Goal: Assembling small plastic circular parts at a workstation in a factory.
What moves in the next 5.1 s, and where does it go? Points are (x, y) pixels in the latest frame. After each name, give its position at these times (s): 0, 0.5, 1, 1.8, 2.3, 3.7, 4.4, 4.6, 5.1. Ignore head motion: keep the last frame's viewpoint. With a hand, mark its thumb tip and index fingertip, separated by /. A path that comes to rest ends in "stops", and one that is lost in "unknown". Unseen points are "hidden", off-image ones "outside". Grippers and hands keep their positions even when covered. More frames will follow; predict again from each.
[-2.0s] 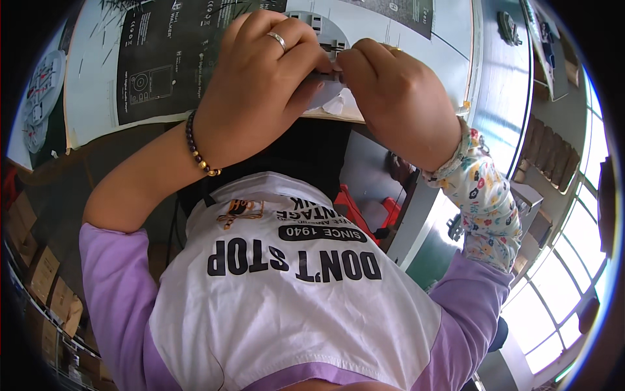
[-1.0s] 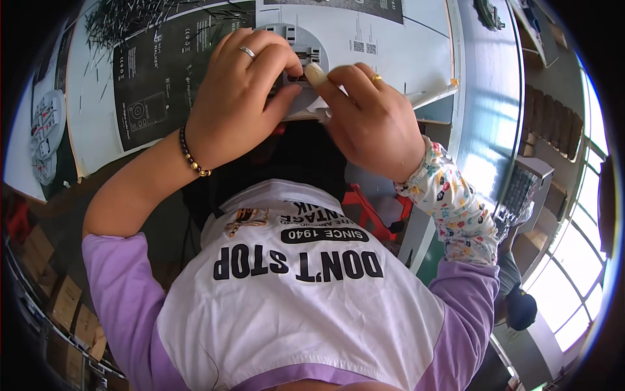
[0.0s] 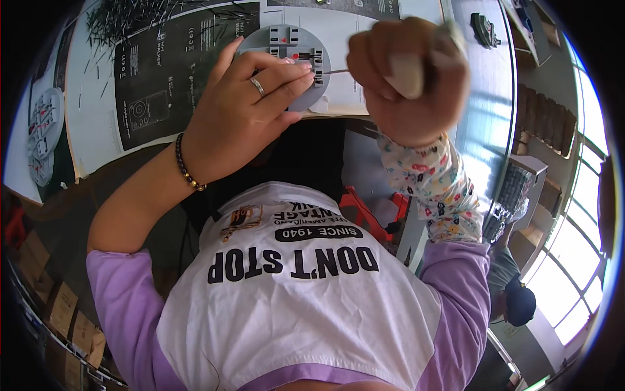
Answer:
gray round plastic socket plate: (286, 66) (274, 65) (531, 192) (516, 204) hidden hidden hidden hidden hidden
gray round plastic socket plate: hidden hidden hidden (448, 259) (306, 44) (297, 58) (307, 56) stops
thin purple-handled screwdriver: (348, 70) hidden hidden hidden hidden hidden (360, 85) stops
left hand: (285, 113)/(309, 79) (280, 112)/(311, 75) (360, 40)/(404, 18) (343, 58)/(359, 53) (310, 46)/(287, 5) (287, 78)/(283, 71) (290, 74)/(285, 68) (291, 76)/(286, 69) (303, 62)/(287, 63)
right hand: (456, 41)/(415, 84) (422, 69)/(374, 65) (491, 170)/(500, 161) (437, 260)/(436, 267) (402, 72)/(393, 60) (328, 95)/(315, 74) (335, 79)/(335, 68) stops

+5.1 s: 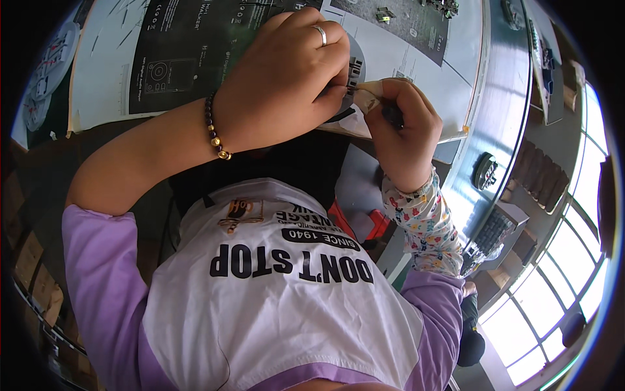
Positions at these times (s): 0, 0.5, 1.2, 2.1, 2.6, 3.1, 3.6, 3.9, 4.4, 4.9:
gray round plastic socket plate: (353, 70) (354, 64) (315, 72) stops
thin purple-handled screwdriver: (392, 114) (397, 118) (405, 124) (420, 77) (393, 81) (427, 82) (449, 66) (456, 96) (398, 101) (399, 90)
thin metal pin: hidden hidden hidden hidden hidden hidden (377, 33) (401, 57) (348, 73) (329, 79)
left hand: (352, 78)/(339, 76) (332, 88)/(331, 75) (263, 8)/outside (301, 13)/outside outside outside (341, 36)/(355, 16) (386, 49)/(402, 38) (326, 65)/(333, 58) (311, 72)/(320, 67)
right hand: (369, 103)/(374, 92) (370, 101)/(363, 85) (395, 111)/(379, 81) (414, 69)/(409, 55) (396, 80)/(391, 63) (401, 71)/(402, 57) (397, 66)/(397, 39) (426, 86)/(406, 64) (393, 90)/(395, 78) (375, 89)/(368, 81)

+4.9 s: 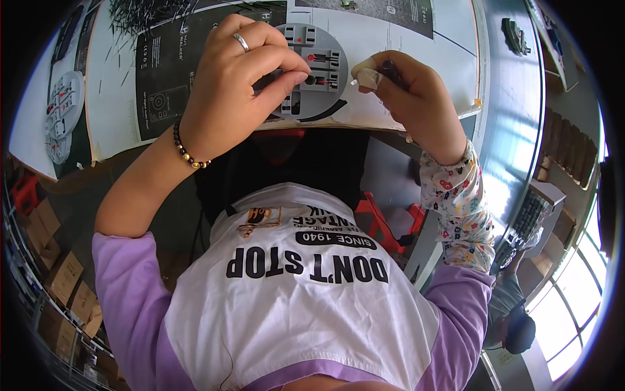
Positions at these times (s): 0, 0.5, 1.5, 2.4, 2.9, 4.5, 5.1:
gray round plastic socket plate: (307, 73) (307, 73) (318, 72) (308, 70) (309, 70) (483, 230) hidden
gray round plastic socket plate: hidden hidden hidden hidden hidden (440, 284) (316, 71)
thin purple-handled screwdriver: (393, 73) (370, 60) hidden (366, 77) (341, 76) hidden (390, 33)
small metal clip: (353, 83) (337, 78) hidden hidden hidden hidden hidden
left hand: (295, 74)/(298, 67) (304, 75)/(310, 59) (308, 84)/(316, 69) (299, 117)/(326, 84) (297, 118)/(328, 86) (361, 79)/(386, 63) (315, 90)/(303, 19)
right hand: (367, 77)/(359, 71) (352, 74)/(341, 71) (353, 86)/(339, 72) (422, 41)/(409, 36) (428, 31)/(379, 33) (450, 282)/(449, 280) (381, 19)/outside

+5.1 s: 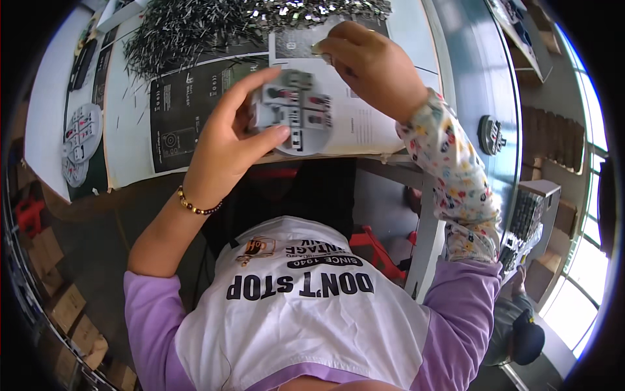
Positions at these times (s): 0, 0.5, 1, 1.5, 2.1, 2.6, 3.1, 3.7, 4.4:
gray round plastic socket plate: (291, 111) (287, 116) (289, 116) (298, 111) (313, 109) (315, 109) (311, 112) (285, 120) (285, 120)
thin purple-handled screwdriver: (349, 70) (326, 55) (373, 130) (361, 138) (346, 148) (342, 144) (360, 130) (382, 113) (332, 57)
left hand: (290, 127)/(277, 71) (276, 122)/(278, 100) (283, 122)/(288, 113) (290, 130)/(283, 127) (296, 113)/(285, 112) (297, 121)/(284, 117) (293, 132)/(293, 117) (229, 56)/(219, 54) (199, 54)/(196, 49)
right hand: (341, 59)/(321, 46) (329, 39)/(309, 37) (350, 121)/(336, 105) (324, 137)/(310, 131) (329, 132)/(324, 120) (331, 129)/(318, 119) (334, 148)/(313, 122) (364, 105)/(344, 84) (317, 53)/(309, 47)

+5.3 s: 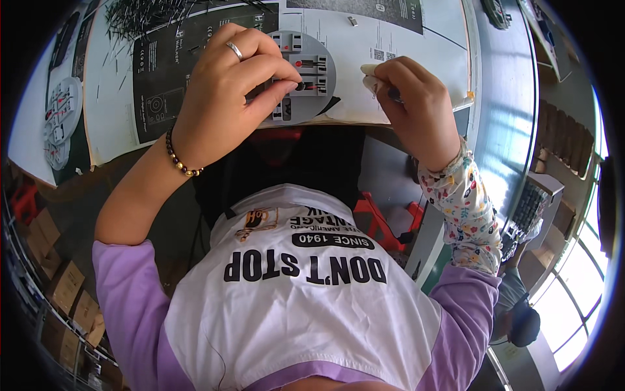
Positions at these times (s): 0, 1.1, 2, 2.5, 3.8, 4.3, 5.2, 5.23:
gray round plastic socket plate: (296, 78) (296, 78) (304, 71) (298, 75) (292, 70) (502, 140) hidden hidden
gray round plastic socket plate: hidden hidden hidden hidden hidden (505, 301) (411, 123) (401, 102)
thin purple-handled screwdriver: (394, 94) (358, 59) hidden hidden hidden hidden hidden hidden
left hand: (284, 83)/(288, 76) (296, 79)/(303, 67) (295, 102)/(302, 78) (297, 123)/(312, 88) (299, 122)/(313, 74) (401, 125)/(454, 76) (394, 126)/(412, 84) (377, 116)/(389, 66)
right hand: (376, 85)/(373, 68) (338, 74)/(322, 66) (344, 96)/(328, 79) (345, 110)/(334, 94) (373, 57)/(335, 89) (520, 162)/(517, 152) (422, 84)/(414, 63) (416, 67)/(406, 46)

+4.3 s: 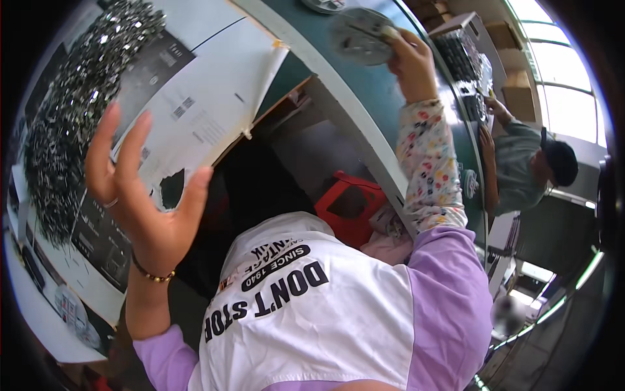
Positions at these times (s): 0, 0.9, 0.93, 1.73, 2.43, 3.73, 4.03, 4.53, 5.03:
gray round plastic socket plate: (470, 183) (189, 160) (168, 161) (136, 209) (146, 182) (150, 174) (149, 173) (151, 163) (143, 191)
thin purple-handled screwdriver: hidden hidden hidden (175, 161) hidden hidden hidden hidden (174, 106)
left hand: (199, 160)/(156, 114) (220, 150)/(205, 108) (198, 162)/(177, 121) (141, 187)/(135, 179) (156, 187)/(146, 190) (156, 173)/(146, 181) (161, 182)/(149, 188) (168, 181)/(152, 177) (96, 180)/(87, 182)
right hand: (389, 35)/(379, 30) (198, 108)/(173, 109) (186, 102)/(163, 104) (140, 163)/(124, 163) (190, 179)/(176, 181) (184, 158)/(168, 163) (182, 156)/(168, 162) (207, 162)/(173, 161) (156, 113)/(140, 117)

